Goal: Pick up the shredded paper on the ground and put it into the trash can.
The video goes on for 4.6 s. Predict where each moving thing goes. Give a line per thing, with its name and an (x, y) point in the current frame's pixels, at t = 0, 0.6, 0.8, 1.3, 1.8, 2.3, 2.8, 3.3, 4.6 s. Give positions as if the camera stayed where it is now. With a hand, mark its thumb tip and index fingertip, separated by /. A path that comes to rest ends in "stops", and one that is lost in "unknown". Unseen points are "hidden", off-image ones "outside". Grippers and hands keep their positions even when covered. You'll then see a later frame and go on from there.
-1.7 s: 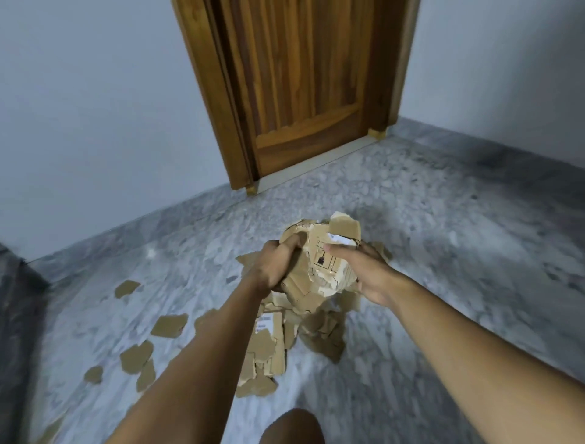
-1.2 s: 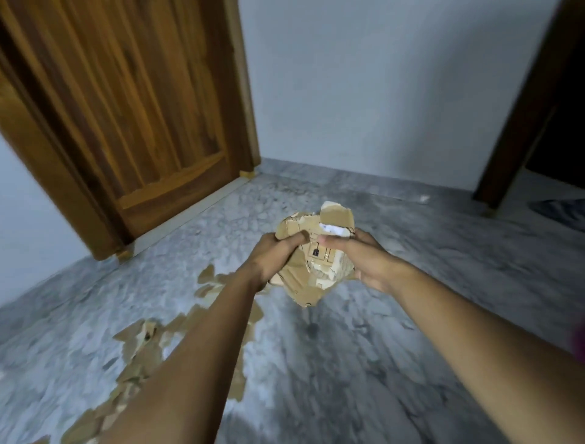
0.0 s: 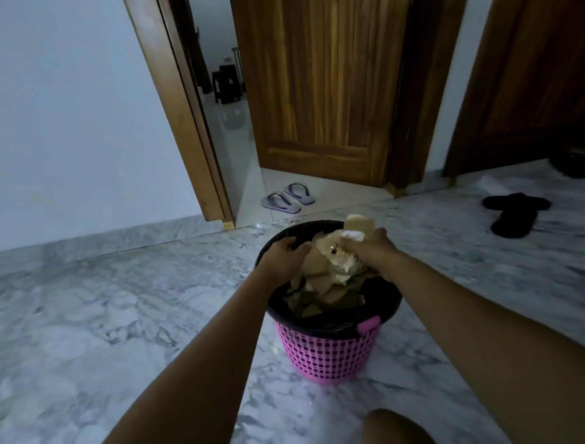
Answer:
bunch of torn cardboard scraps with white label: (333, 263) (296, 308) hidden hidden hidden hidden hidden hidden hidden
left hand: (310, 242)/(302, 242) (188, 257)/(189, 254) outside unknown
right hand: (330, 233)/(366, 232) (211, 256)/(231, 267) (30, 349)/(65, 349) unknown

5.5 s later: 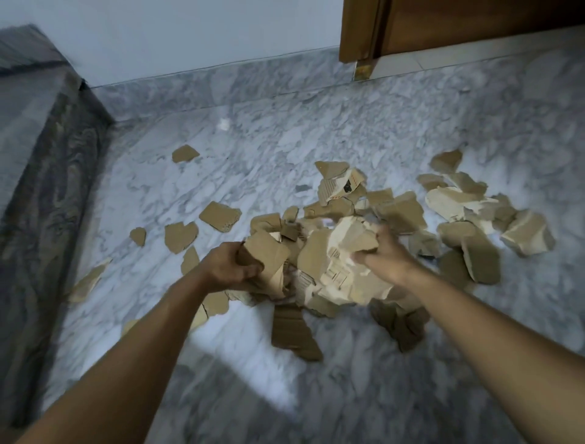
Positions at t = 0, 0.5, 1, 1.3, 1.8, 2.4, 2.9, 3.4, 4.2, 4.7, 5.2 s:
bunch of torn cardboard scraps with printed marks: (331, 263) (370, 286) (342, 275) (291, 277) (215, 318) (244, 276) (249, 294) (243, 275) (216, 301) (213, 302) (201, 313)
left hand: (260, 269)/(255, 259) (296, 348)/(299, 298) (292, 337)/(288, 304) (193, 315)/(187, 301) (155, 351)/(137, 328) (178, 299)/(173, 281) (216, 297)/(192, 281) (184, 287)/(169, 264) (178, 317)/(166, 281) (129, 312)/(137, 294) (150, 317)/(148, 309)
right hand: (351, 255)/(370, 233) (377, 283)/(378, 258) (342, 268)/(348, 227) (282, 279)/(291, 251) (206, 322)/(220, 284) (236, 277)/(245, 238) (258, 310)/(259, 266) (247, 276)/(252, 246) (227, 316)/(227, 283) (229, 304)/(214, 285) (223, 315)/(213, 309)

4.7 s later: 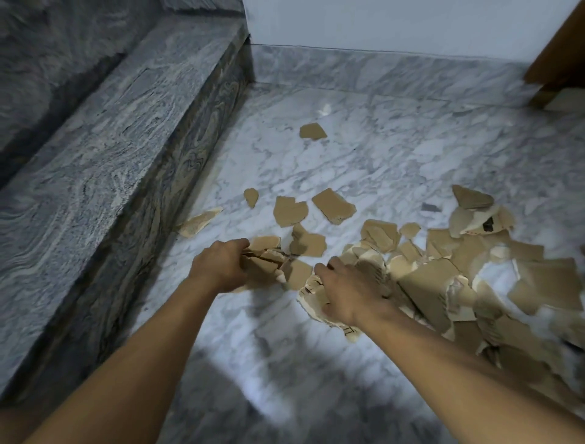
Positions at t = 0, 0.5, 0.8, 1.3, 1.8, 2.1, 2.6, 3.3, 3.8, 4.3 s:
bunch of torn cardboard scraps with printed marks: (315, 293) (300, 298) (317, 305) (327, 302) (355, 273) (343, 277) (363, 274) (421, 279) (423, 277) (478, 286)
left hand: (239, 270)/(248, 255) (252, 281)/(252, 272) (254, 295)/(256, 281) (291, 294)/(301, 255) (289, 267)/(287, 245) (308, 273)/(314, 238) (312, 280)/(308, 259) (398, 252)/(384, 235) (390, 237)/(381, 212) (431, 231)/(432, 205)
right hand: (330, 302)/(320, 276) (324, 312)/(312, 300) (330, 329)/(336, 299) (350, 317)/(354, 310) (369, 283)/(350, 247) (366, 289)/(343, 258) (381, 285)/(379, 254) (442, 307)/(446, 282) (445, 304)/(451, 276) (517, 291)/(525, 283)

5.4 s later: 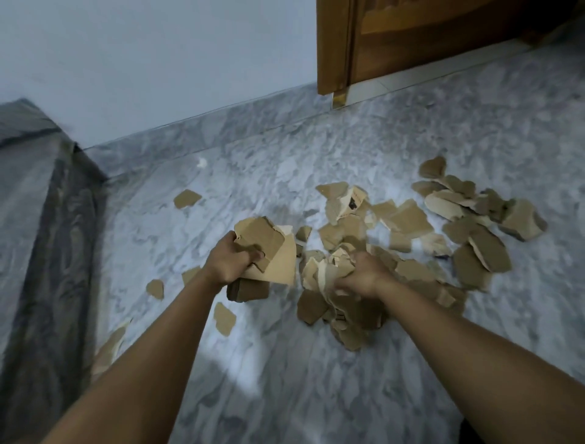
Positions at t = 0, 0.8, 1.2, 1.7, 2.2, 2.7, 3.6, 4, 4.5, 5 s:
bunch of torn cardboard scraps with printed marks: (322, 273) outside hidden hidden hidden hidden hidden hidden hidden hidden
small bunch of brown cardboard scraps: hidden hidden hidden hidden hidden hidden (326, 307) (320, 295) (252, 307) (242, 311)
bunch of brown and cream cardboard scraps: hidden hidden hidden hidden hidden hidden (361, 331) (348, 327) (332, 328) (305, 279)
left hand: (263, 254)/(254, 241) outside unknown
right hand: (331, 286)/(342, 271) outside unknown

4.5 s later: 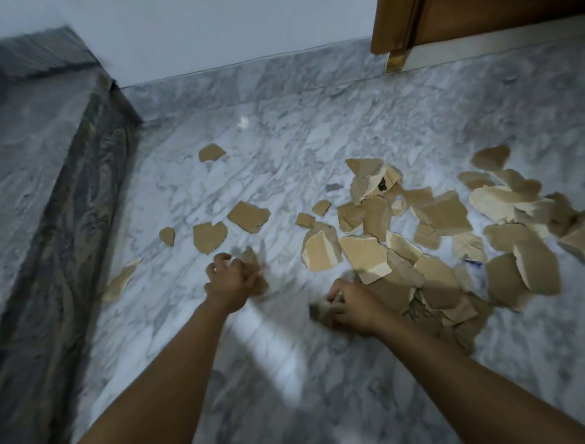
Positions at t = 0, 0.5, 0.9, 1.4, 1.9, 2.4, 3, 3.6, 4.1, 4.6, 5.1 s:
small bunch of brown cardboard scraps: (252, 273) (243, 274) (242, 277) (202, 234) (132, 279) (129, 282) (174, 228) (199, 139) (218, 152) (223, 160) (323, 187)
bunch of brown and cream cardboard scraps: (326, 311) (311, 257) (304, 261) (259, 219) (226, 225) (230, 225) (194, 240) (288, 181) (286, 215) (301, 196) (377, 148)
left hand: (259, 272)/(242, 274) (247, 283)/(230, 265) (247, 283)/(229, 272) (203, 239)/(197, 247) (138, 276)/(112, 270) (142, 281)/(132, 286) (179, 241)/(165, 233) (205, 146)/(199, 150) (219, 159)/(213, 152) (225, 169)/(221, 160) (322, 198)/(319, 196)
right hand: (331, 314)/(333, 303) (307, 263)/(318, 237) (305, 272)/(318, 240) (260, 226)/(271, 210) (219, 233)/(241, 212) (218, 232)/(240, 217) (195, 241)/(197, 218) (290, 190)/(296, 181) (295, 218)/(291, 204) (306, 205)/(307, 189) (371, 157)/(395, 149)

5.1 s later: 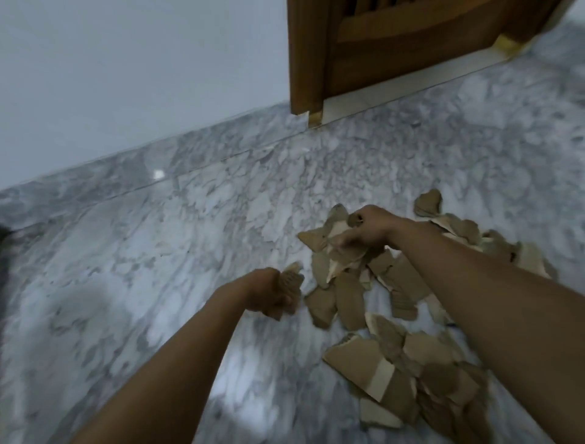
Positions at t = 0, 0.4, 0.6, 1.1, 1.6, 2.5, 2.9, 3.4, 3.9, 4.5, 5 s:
small bunch of brown cardboard scraps: (289, 286) (305, 298) (296, 281) (328, 243) (347, 252) (330, 287) (348, 299) (348, 282) (392, 320) (380, 270) (367, 313)
bunch of brown and cream cardboard scraps: (341, 238) (325, 259) (335, 256) (420, 267) (421, 271) (379, 253) (367, 261) (421, 231) (450, 298) (465, 316) (412, 346)
left hand: (290, 298)/(285, 294) (300, 308)/(300, 284) (299, 295)/(292, 279) (325, 258)/(325, 233) (349, 267)/(344, 237) (340, 303)/(318, 295) (347, 312)/(339, 286) (354, 292)/(341, 273) (384, 334)/(381, 311) (377, 281)/(375, 260) (357, 349)/(358, 319)
right hand: (334, 242)/(357, 230) (322, 267)/(334, 235) (329, 260)/(342, 238) (414, 270)/(423, 254) (415, 274)/(432, 238) (371, 254)/(388, 244) (362, 259)/(378, 238) (415, 232)/(429, 209) (449, 298)/(453, 277) (462, 317)/(451, 290) (410, 355)/(410, 326)

